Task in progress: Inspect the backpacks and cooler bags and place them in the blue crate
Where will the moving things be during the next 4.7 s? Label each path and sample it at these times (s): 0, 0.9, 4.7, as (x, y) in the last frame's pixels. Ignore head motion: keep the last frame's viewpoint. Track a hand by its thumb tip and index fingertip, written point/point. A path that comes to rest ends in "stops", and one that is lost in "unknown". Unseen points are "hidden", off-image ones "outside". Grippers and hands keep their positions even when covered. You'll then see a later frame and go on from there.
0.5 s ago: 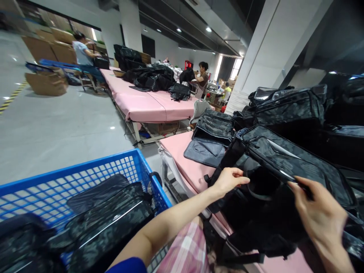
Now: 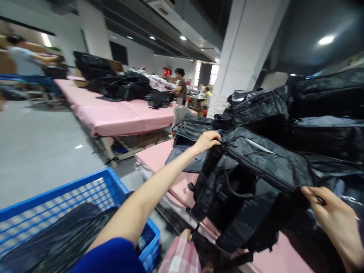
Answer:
camouflage backpack: (250, 190) (253, 196) (262, 237)
small black thread snips: (297, 190) (356, 218) outside
left hand: (220, 143)/(221, 141) (247, 154)/(249, 150) (192, 270)/(195, 266)

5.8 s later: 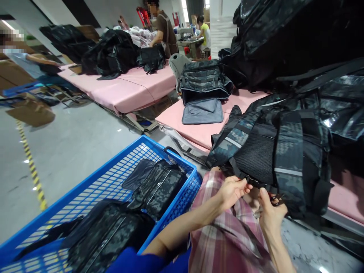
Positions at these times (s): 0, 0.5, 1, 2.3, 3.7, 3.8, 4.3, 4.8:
camouflage backpack: (270, 152) (273, 152) (270, 148) (276, 151) (270, 176) (265, 177) stops
small black thread snips: (274, 199) (272, 198) (265, 195) (263, 191) (287, 219) (289, 222) (343, 164) (333, 160)
left hand: (249, 180)/(246, 182) (251, 180)/(250, 188) (228, 170)/(232, 173) (250, 187)/(253, 184) (242, 26)/(262, 46) (255, 103)/(243, 110) (236, 110)/(233, 118) (235, 112)/(232, 118)
right hand: (261, 190)/(262, 194) (258, 188)/(259, 192) (255, 194)/(255, 200) (263, 199)/(259, 191) (286, 217)/(287, 199) (286, 219)/(285, 202) (342, 166)/(346, 162) (336, 162)/(339, 157)

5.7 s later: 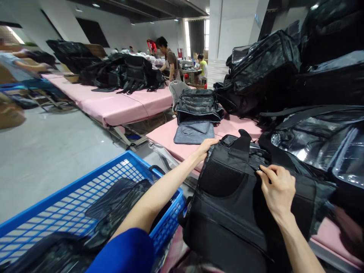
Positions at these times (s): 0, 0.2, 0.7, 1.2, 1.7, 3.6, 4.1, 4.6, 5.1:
camouflage backpack: (250, 205) (248, 204) (248, 204) (247, 197) (248, 195) (222, 180) (253, 205) (269, 216) (266, 212)
small black thread snips: (259, 170) (261, 172) (260, 171) (257, 165) (255, 163) (287, 194) (311, 170) (324, 197) (307, 187)
left hand: (222, 139)/(221, 143) (222, 139)/(222, 143) (222, 140)/(222, 143) (224, 141)/(224, 139) (242, 155)/(240, 156) (196, 152)/(196, 155) (220, 191)/(211, 189) (229, 224)/(217, 218) (229, 218)/(216, 214)
right hand: (262, 172)/(263, 169) (264, 173)/(265, 170) (263, 172)/(264, 168) (261, 168)/(262, 165) (257, 165)/(258, 162) (299, 186)/(297, 190) (304, 174)/(305, 166) (327, 205)/(329, 193) (317, 198)/(321, 188)

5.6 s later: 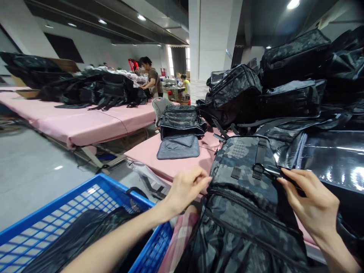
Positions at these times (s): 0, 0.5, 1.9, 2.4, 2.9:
small black thread snips: (275, 173) (267, 171) (270, 176) (267, 180) (271, 176)
left hand: (211, 179)/(207, 183) (252, 165)/(250, 163) (261, 161)/(259, 165) stops
right hand: (281, 181)/(281, 171) (275, 177)/(274, 170) (278, 183)/(278, 175) (277, 187)/(276, 179) (278, 183)/(277, 179)

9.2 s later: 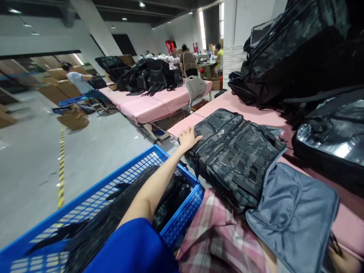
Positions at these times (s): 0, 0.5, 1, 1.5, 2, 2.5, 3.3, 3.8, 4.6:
camouflage bag with gray flap: (236, 155) (230, 159) (217, 168) (224, 186) (226, 181) (230, 176) (234, 177) stops
small black thread snips: hidden (273, 172) (289, 160) (292, 173) (318, 169) (321, 169) (318, 170) (309, 167) (303, 168)
left hand: (202, 135)/(195, 127) (189, 143)/(181, 146) (186, 189)/(190, 198) (220, 229)/(229, 243) unknown

